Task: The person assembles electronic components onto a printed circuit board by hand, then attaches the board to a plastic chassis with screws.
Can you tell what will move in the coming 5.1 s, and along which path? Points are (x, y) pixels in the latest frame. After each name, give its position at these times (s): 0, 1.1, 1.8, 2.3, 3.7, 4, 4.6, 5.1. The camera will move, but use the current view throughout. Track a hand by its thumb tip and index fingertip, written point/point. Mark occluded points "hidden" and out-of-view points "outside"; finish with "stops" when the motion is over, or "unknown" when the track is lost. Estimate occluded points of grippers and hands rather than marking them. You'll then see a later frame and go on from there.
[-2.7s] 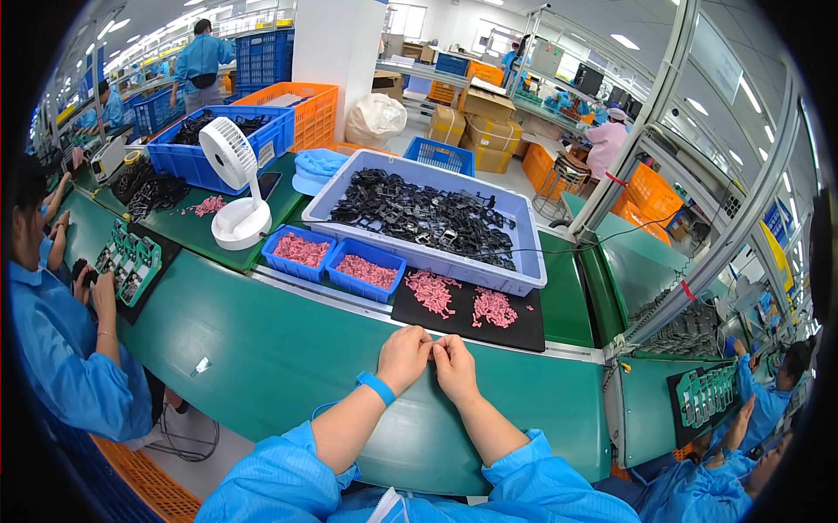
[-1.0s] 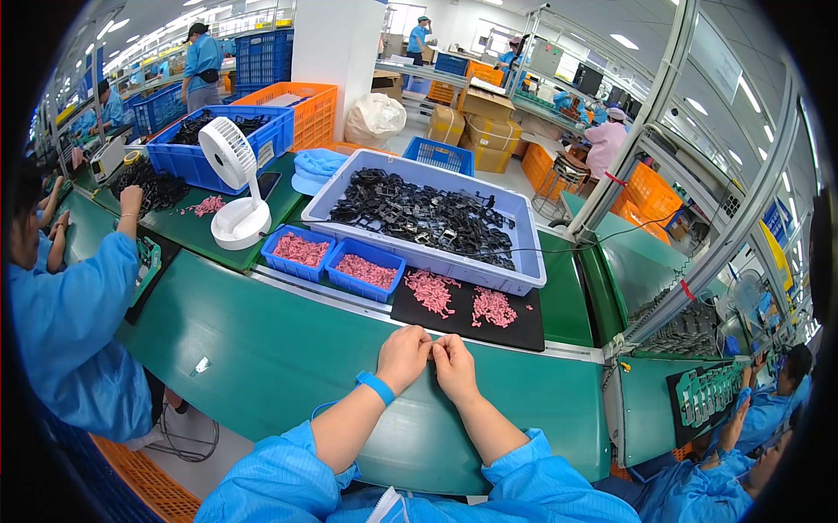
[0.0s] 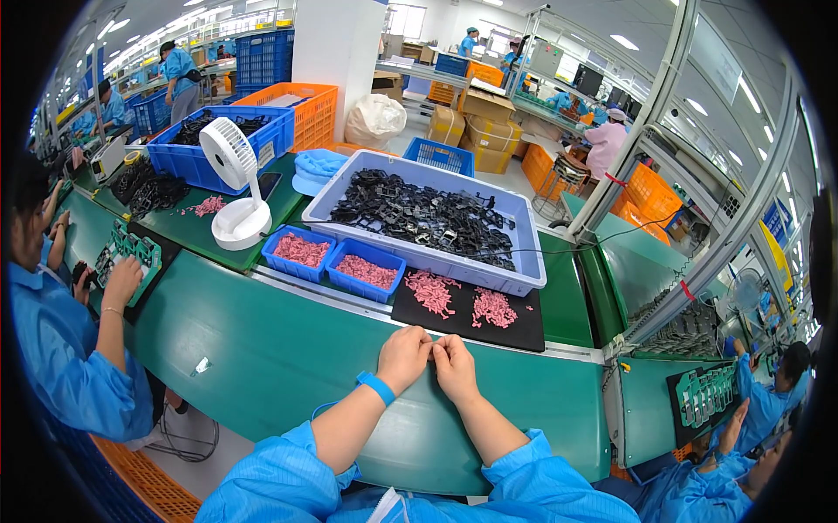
black tray with four green circuit board housings: (132, 261) (132, 261) (132, 261) (236, 335) (410, 427) (408, 420) stops
left hand: (427, 344)/(424, 342) (437, 403)/(433, 402) (196, 315)/(191, 314) (193, 298)/(192, 300) (371, 514)/(372, 513) (331, 518)/(331, 517) (299, 487)/(290, 486) (443, 369)/(441, 365)
right hand: (435, 346)/(437, 347) (440, 338)/(438, 338) (447, 337)/(445, 339) (441, 340)/(439, 342) (466, 341)/(467, 341) (464, 346)/(465, 345) (465, 353)/(461, 351) (469, 359)/(460, 352)

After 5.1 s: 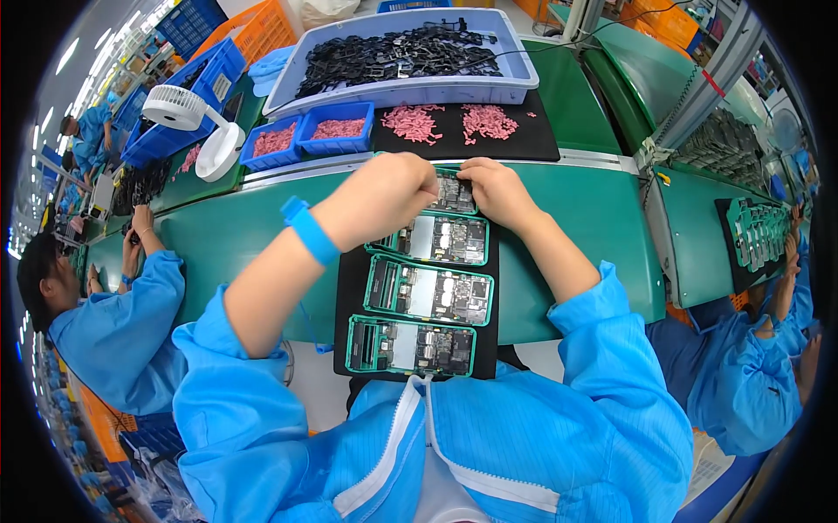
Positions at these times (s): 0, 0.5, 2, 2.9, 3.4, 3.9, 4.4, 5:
left hand: (426, 196)/(423, 192) (458, 218)/(451, 217) (399, 158)/(398, 146) (464, 135)/(458, 137) (466, 160)/(461, 156) (457, 277)/(457, 275) (460, 282)/(455, 282) (430, 260)/(439, 250)
right hand: (474, 184)/(462, 179) (478, 177)/(467, 172) (496, 150)/(497, 150) (489, 202)/(491, 201) (491, 198)/(490, 198) (490, 193)/(492, 193) (493, 193)/(491, 193) (475, 297)/(478, 296)

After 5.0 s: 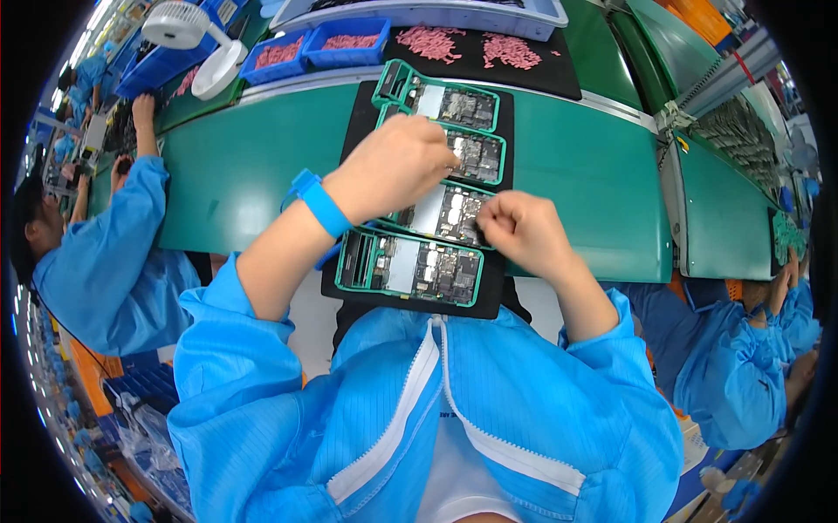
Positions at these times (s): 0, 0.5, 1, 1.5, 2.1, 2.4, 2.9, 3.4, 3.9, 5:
left hand: (439, 173)/(450, 163) (379, 190)/(390, 177) (287, 114)/(304, 89) (439, 64)/(442, 59) (432, 64)/(429, 63) (461, 103)/(456, 101) (456, 118)/(454, 117) (458, 119)/(457, 117) (458, 127)/(460, 125) (345, 108)/(348, 104)
right hand: (484, 221)/(487, 220) (466, 255)/(470, 255) (483, 276)/(472, 255) (493, 100)/(495, 99) (455, 71)/(455, 67) (494, 85)/(497, 86) (504, 134)/(507, 130) (509, 132)/(510, 130) (508, 135)/(508, 135) (485, 170)/(486, 170)

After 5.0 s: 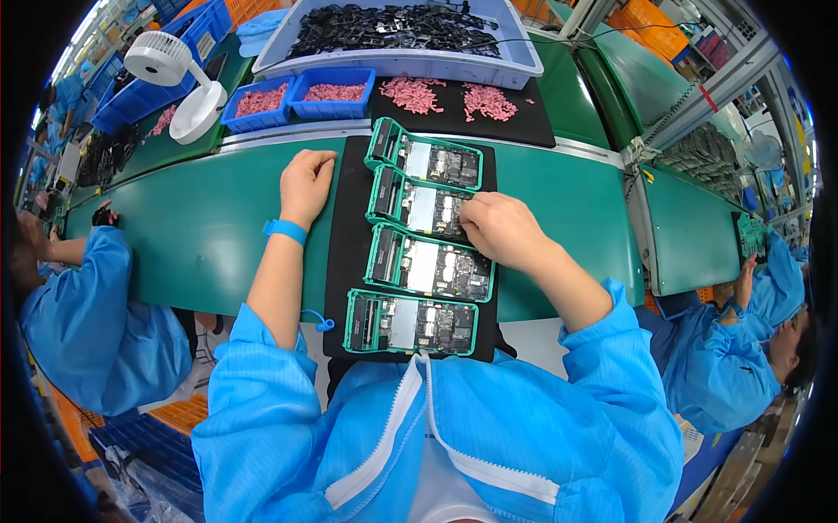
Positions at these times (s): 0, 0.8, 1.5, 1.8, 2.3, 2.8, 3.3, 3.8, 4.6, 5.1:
black tray with four green circuit board housings: (416, 242) (416, 242) (389, 235) (425, 230) (594, 210) (616, 235) stops
left hand: (330, 162)/(333, 157) (318, 166)/(321, 161) (307, 160)/(310, 156) (304, 160)/(305, 156) (302, 156)/(300, 150) (307, 162)/(300, 157) (308, 159)/(299, 155) (298, 158)/(288, 153) (278, 150)/(276, 145) (276, 149)/(274, 145)
right hand: (471, 223)/(472, 223) (471, 242)/(454, 231) (439, 155)/(469, 147) (498, 168)/(522, 158) (651, 218)/(664, 229) (657, 250)/(672, 261) (744, 286)/(736, 277) (700, 290)/(705, 285) (648, 327)/(655, 314) (658, 338)/(654, 313)

